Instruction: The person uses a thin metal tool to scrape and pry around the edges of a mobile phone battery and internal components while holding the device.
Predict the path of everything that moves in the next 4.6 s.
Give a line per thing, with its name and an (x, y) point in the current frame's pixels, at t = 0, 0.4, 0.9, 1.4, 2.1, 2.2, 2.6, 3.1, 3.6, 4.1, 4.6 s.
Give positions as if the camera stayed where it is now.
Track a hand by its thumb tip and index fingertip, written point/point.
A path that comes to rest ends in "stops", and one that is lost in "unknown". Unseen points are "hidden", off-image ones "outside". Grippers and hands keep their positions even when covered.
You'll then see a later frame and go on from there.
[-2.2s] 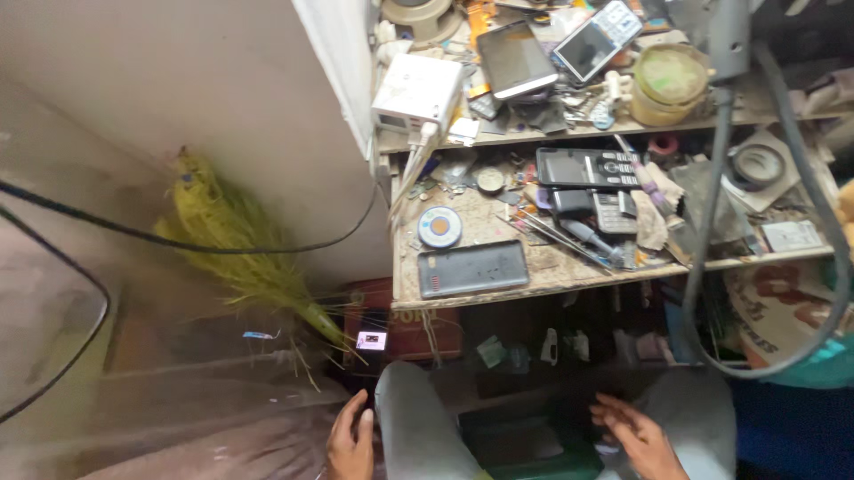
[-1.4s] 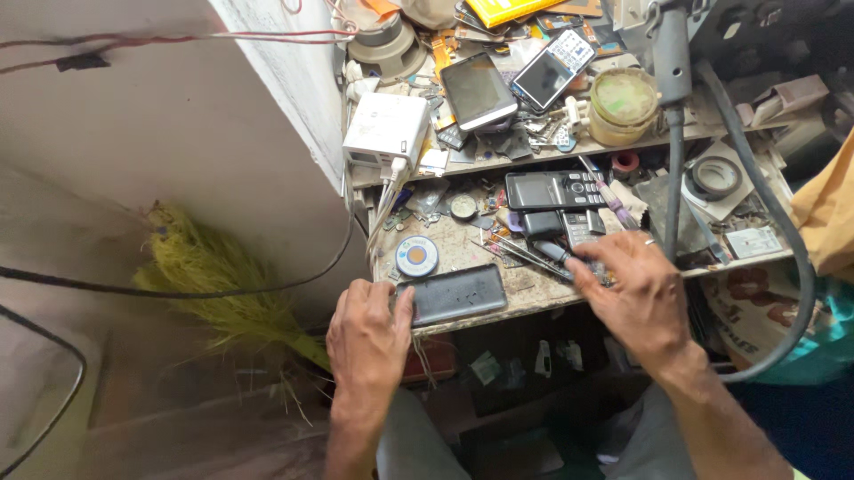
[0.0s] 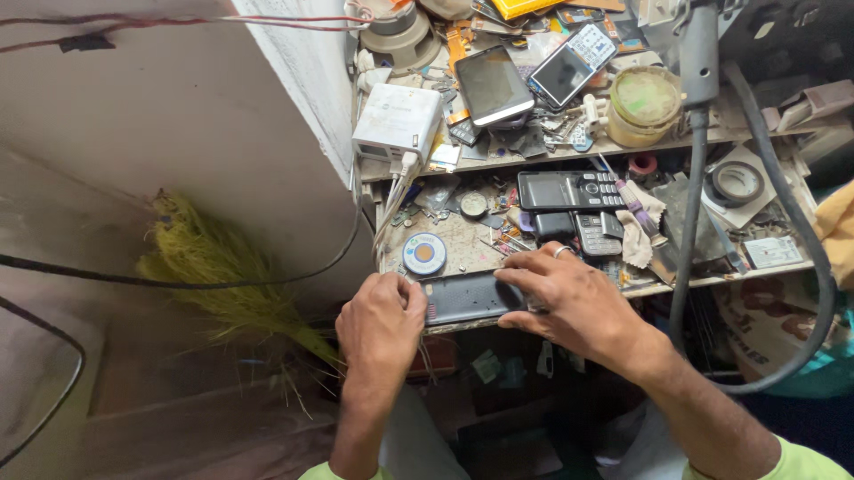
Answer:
small grey phone back cover: (471, 297) (470, 298) (478, 261) (422, 108) (394, 106) stops
silver-white keypad phone: (571, 65) (571, 65) (571, 65) (571, 65) (571, 65) (571, 65) (558, 76) (585, 39) (498, 233) (448, 187) (401, 98)
left hand: (416, 285)/(404, 293) (421, 290)/(408, 297) (379, 274)/(367, 285) (365, 403)/(357, 413) (361, 421)/(357, 418) (363, 418)/(356, 410) (388, 414)/(375, 394) (383, 419)/(369, 397) (442, 325)/(428, 298) (398, 261)/(392, 225) (381, 329)/(365, 302)
right hand: (503, 324)/(502, 274) (502, 326)/(494, 271) (511, 294)/(508, 234) (441, 142)/(457, 80) (483, 90)/(497, 57) (558, 68)/(554, 46) (591, 75)/(537, 46) (565, 91)/outside (495, 264)/(470, 190) (457, 223)/(433, 162) (396, 126)/(397, 60)

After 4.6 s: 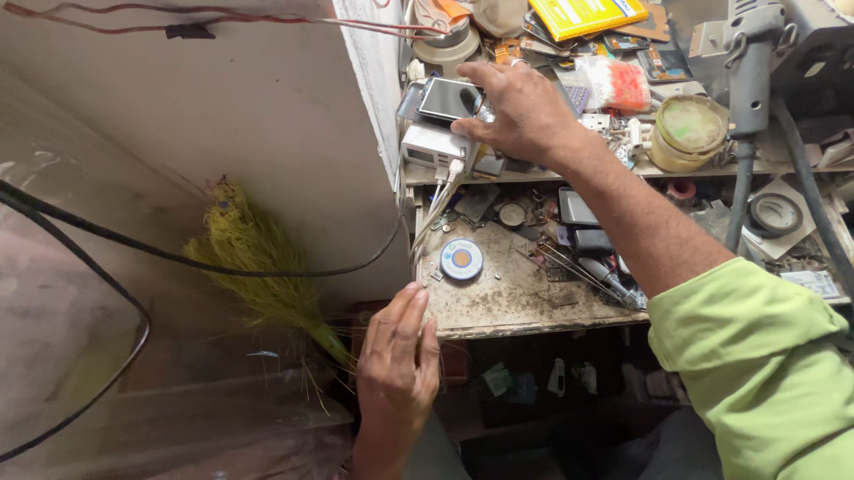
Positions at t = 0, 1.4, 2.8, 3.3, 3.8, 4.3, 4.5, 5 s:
black keypad phone: (582, 207) (622, 206) (467, 110) stops
black BlackBerry smartphone: (546, 99) (546, 99) (546, 99) (541, 105) (589, 249) (554, 336) (551, 342) (548, 334)
left hand: (430, 321)/(421, 293) (566, 217)/(581, 192) (458, 319)/(444, 286) (456, 331)/(445, 298) (507, 287)/(497, 255) (524, 313)/(534, 277) (523, 317)/(535, 282) (510, 306)/(521, 266)
right hand: (458, 130)/(466, 68) (664, 253)/(681, 225) (547, 116)/(586, 91) (558, 106)/(568, 109) (609, 288)/(600, 263) (566, 360)/(553, 334) (566, 365)/(553, 337) (566, 363)/(548, 331)

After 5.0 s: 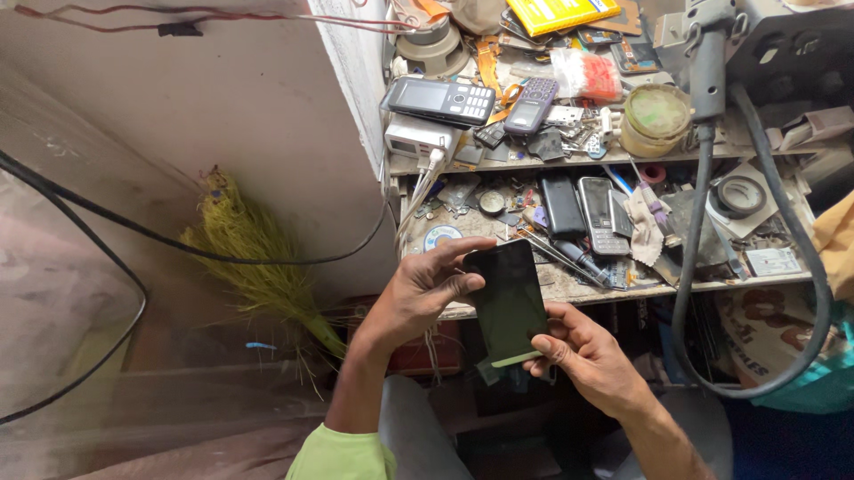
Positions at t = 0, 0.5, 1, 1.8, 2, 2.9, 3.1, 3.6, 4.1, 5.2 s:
black BlackBerry smartphone: (508, 303) (507, 301) (507, 304) (521, 302) (528, 301) (521, 295) (520, 271) (495, 253) (494, 256) (519, 295)
left hand: (481, 284)/(492, 246) (478, 280)/(491, 243) (475, 281)/(490, 247) (493, 297)/(492, 234) (506, 294)/(492, 232) (502, 295)/(481, 232) (508, 298)/(473, 247) (500, 279)/(494, 238) (505, 284)/(490, 240) (497, 319)/(493, 299)
right hand: (540, 342)/(524, 313) (540, 342)/(524, 311) (538, 345)/(524, 316) (556, 315)/(523, 309) (553, 311)/(522, 314) (556, 310)/(525, 308) (557, 298)/(552, 268) (520, 327)/(516, 289) (523, 315)/(518, 287) (582, 289)/(553, 273)

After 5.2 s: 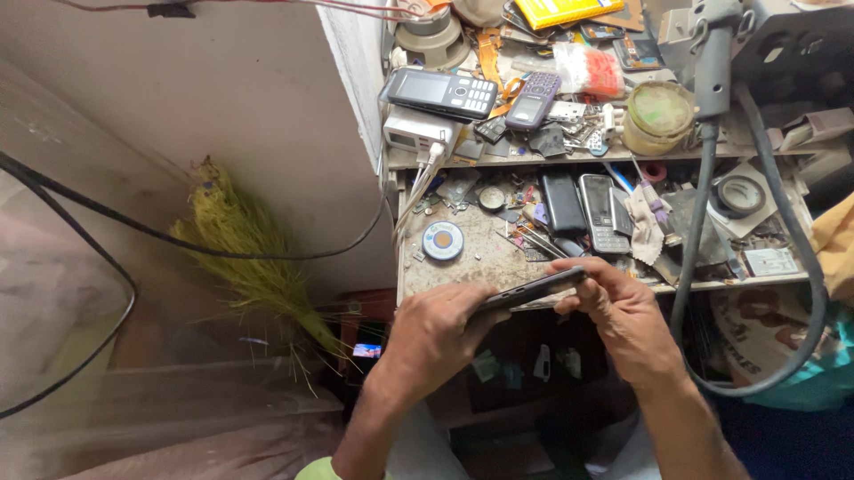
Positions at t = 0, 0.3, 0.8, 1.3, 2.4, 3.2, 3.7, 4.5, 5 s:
black BlackBerry smartphone: (520, 292) (517, 297) (452, 303) (458, 294) (473, 277) (473, 274) (483, 275) (490, 276) (481, 277)
black textured smartphone back cover: hidden hidden (452, 303) (458, 294) (473, 275) (473, 271) (483, 273) (490, 273) (481, 274)
metal tweezers: (550, 248) (550, 248) (550, 248) (563, 260) (634, 291) (663, 314) (698, 307) (711, 358) (772, 371)
left hand: (499, 316)/(495, 296) (500, 325)/(488, 301) (429, 299)/(444, 250) (406, 276)/(467, 257) (425, 261)/(470, 245) (439, 271)/(470, 238) (459, 287)/(484, 233) (472, 278)/(512, 254) (494, 278)/(483, 249)
right hand: (585, 286)/(554, 269) (575, 290)/(556, 276) (514, 338)/(494, 341) (574, 276)/(583, 263) (623, 292)/(610, 282) (591, 313)/(584, 293) (610, 306)/(600, 291) (574, 330)/(589, 320) (619, 342)/(616, 321)

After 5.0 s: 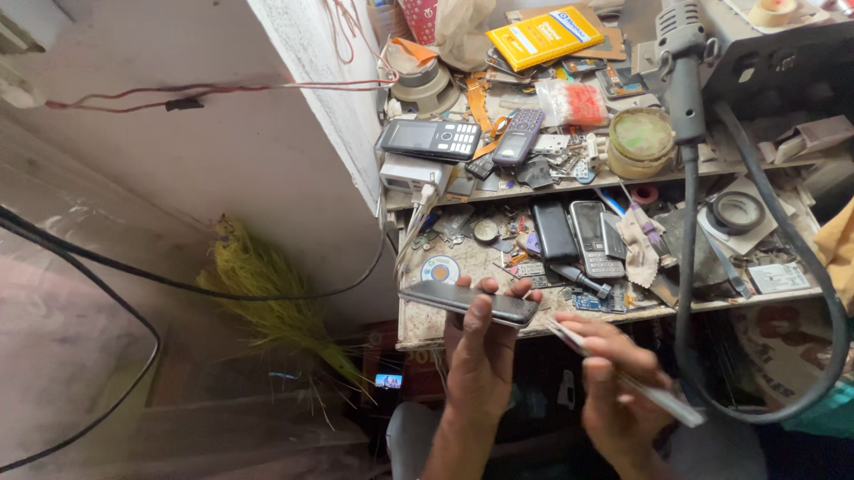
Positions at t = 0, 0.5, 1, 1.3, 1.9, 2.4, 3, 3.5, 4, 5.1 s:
black BlackBerry smartphone: (468, 304) (471, 293) (481, 287) (475, 285) (460, 295) (419, 338) (391, 358) (381, 365) (417, 347) (483, 353)
black textured smartphone back cover: (468, 301) (473, 290) (485, 285) (490, 280) (529, 251) (514, 305) (522, 311) (508, 301) (496, 306) (496, 306)
metal tweezers: (624, 373) (550, 325) (541, 335) (539, 335) (577, 285) (554, 302) (548, 281) (529, 272) (526, 269) (574, 239)
left hand: (478, 304)/(471, 277) (504, 308)/(463, 272) (517, 310)/(475, 274) (521, 312)/(473, 260) (462, 308)/(480, 267) (411, 360)/(440, 303) (392, 382)/(416, 329) (382, 389)/(405, 333) (413, 348)/(433, 317) (474, 352)/(497, 325)
right hand: (594, 360)/(591, 340) (525, 337)/(510, 312) (541, 346)/(510, 313) (535, 333)/(518, 302) (577, 291)/(576, 251) (561, 316)/(552, 284) (560, 293)/(546, 277) (551, 277)/(534, 261) (541, 286)/(537, 254) (581, 251)/(591, 236)

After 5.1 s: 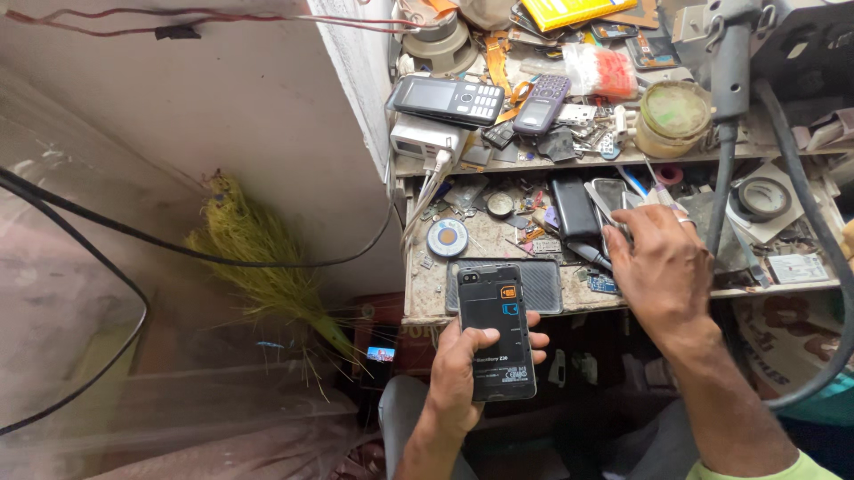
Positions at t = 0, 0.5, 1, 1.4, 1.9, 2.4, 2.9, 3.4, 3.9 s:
black BlackBerry smartphone: (496, 333) (503, 322) (504, 317) (495, 329) (492, 370) (497, 359) stops
purple-handled screwdriver: (662, 193) (662, 193) (662, 193) (662, 193) (662, 193) (684, 215) (696, 162) (573, 288) (558, 292)
left hand: (487, 332)/(511, 305) (497, 323)/(519, 298) (500, 318)/(516, 295) (493, 331)/(504, 293) (484, 376)/(500, 322) (473, 340)/(513, 317) (435, 321)/(487, 291) (440, 322)/(486, 285) (449, 321)/(488, 285)
right hand: (606, 232)/(618, 216) (553, 319)/(546, 295) (547, 330)/(538, 301) (618, 278)/(622, 263) (685, 259)/(694, 246) (675, 238)/(700, 229) (705, 183)/(726, 163) (564, 291)/(573, 285) (562, 307)/(551, 286)

